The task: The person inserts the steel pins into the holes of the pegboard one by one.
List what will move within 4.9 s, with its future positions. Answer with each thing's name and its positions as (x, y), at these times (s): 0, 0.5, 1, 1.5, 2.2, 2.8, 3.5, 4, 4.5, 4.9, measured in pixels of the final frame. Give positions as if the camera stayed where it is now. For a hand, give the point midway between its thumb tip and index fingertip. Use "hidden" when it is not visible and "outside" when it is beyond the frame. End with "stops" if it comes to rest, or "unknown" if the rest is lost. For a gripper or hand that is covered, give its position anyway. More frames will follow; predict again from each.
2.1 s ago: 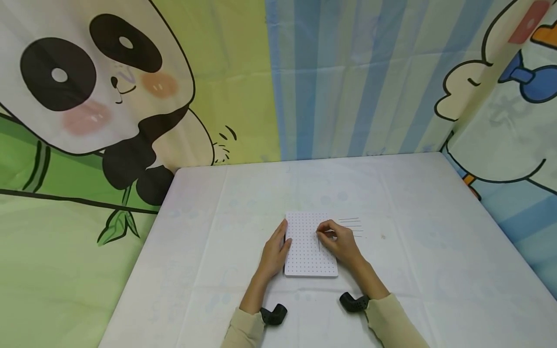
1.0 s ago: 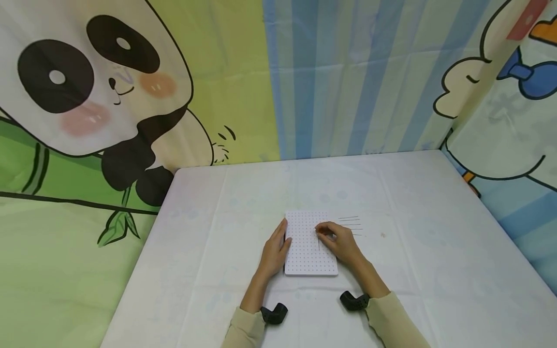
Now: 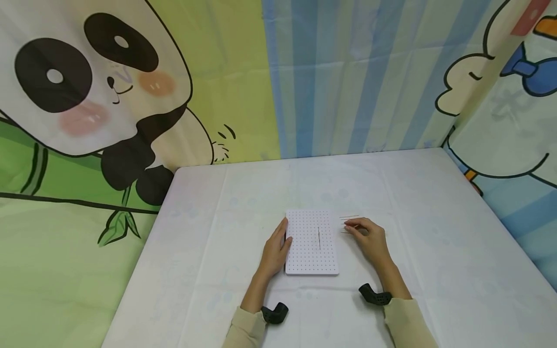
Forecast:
thin steel pin: (352, 232) (350, 231) (348, 232) (348, 231) (329, 219) (318, 226) stops
right hand: (344, 227) (345, 232) (345, 234) (344, 234) (327, 216) (319, 220) (317, 224) (317, 225) (328, 219) (338, 216)

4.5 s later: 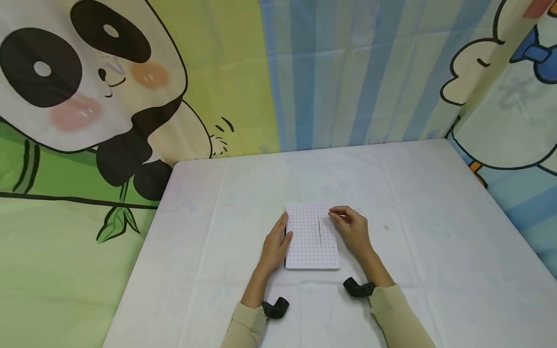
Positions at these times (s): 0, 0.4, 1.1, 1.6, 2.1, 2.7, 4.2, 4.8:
thin steel pin: hidden hidden (351, 222) (351, 223) (350, 223) (350, 224) (333, 213) (319, 218)
right hand: (329, 214) (339, 211) (348, 222) (348, 224) (347, 224) (347, 223) (333, 211) (319, 215)

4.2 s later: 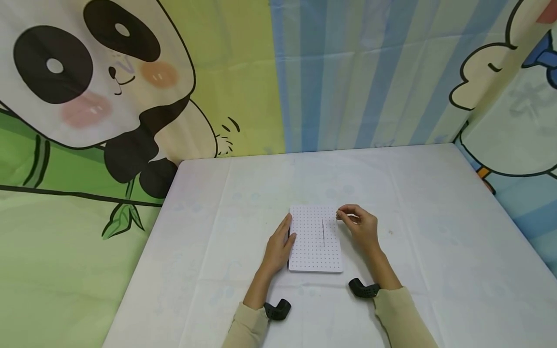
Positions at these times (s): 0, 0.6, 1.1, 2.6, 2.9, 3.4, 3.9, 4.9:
thin steel pin: (338, 216) (324, 220) stops
right hand: (338, 213) (324, 217) (322, 219) (327, 214) (340, 211) (350, 215) (350, 222) (348, 221)

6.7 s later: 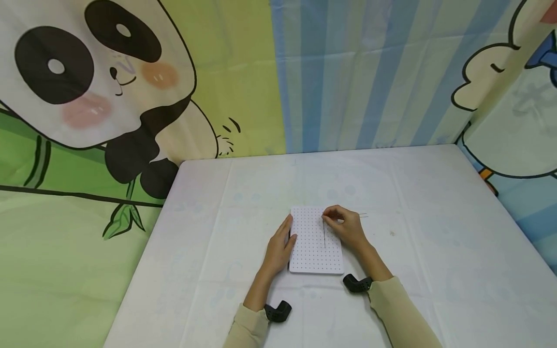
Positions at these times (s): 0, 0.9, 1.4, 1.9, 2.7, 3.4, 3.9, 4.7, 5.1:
thin steel pin: (364, 217) (364, 217) hidden hidden (352, 218) (352, 219) (352, 220) (347, 209) (333, 209)
right hand: (323, 217) (323, 219) (325, 217) (344, 211) (350, 219) (351, 219) (351, 219) (347, 207) (334, 206)

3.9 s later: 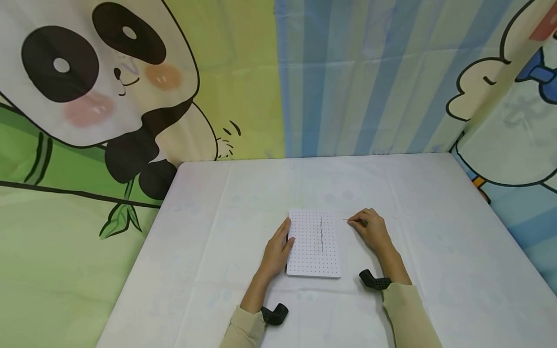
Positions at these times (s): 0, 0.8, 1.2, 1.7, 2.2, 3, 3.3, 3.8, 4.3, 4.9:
thin steel pin: (351, 222) (346, 212) (331, 213) (323, 217) stops
right hand: (348, 223) (345, 210) (332, 209) (323, 215) (321, 218) (321, 218) (324, 215) (346, 210) (347, 218) (346, 220)

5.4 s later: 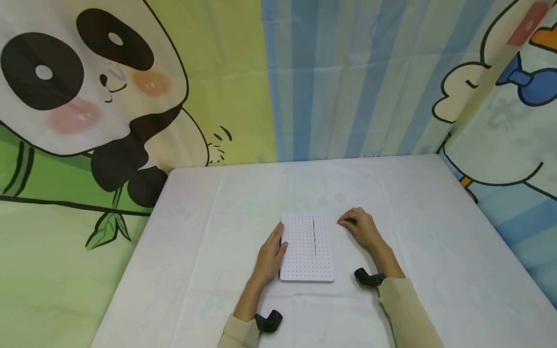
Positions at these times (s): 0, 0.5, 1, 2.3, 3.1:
thin steel pin: (340, 222) (333, 214) (325, 215) (312, 218) (313, 218)
right hand: (338, 222) (332, 215) (325, 213) (310, 218) (311, 218)

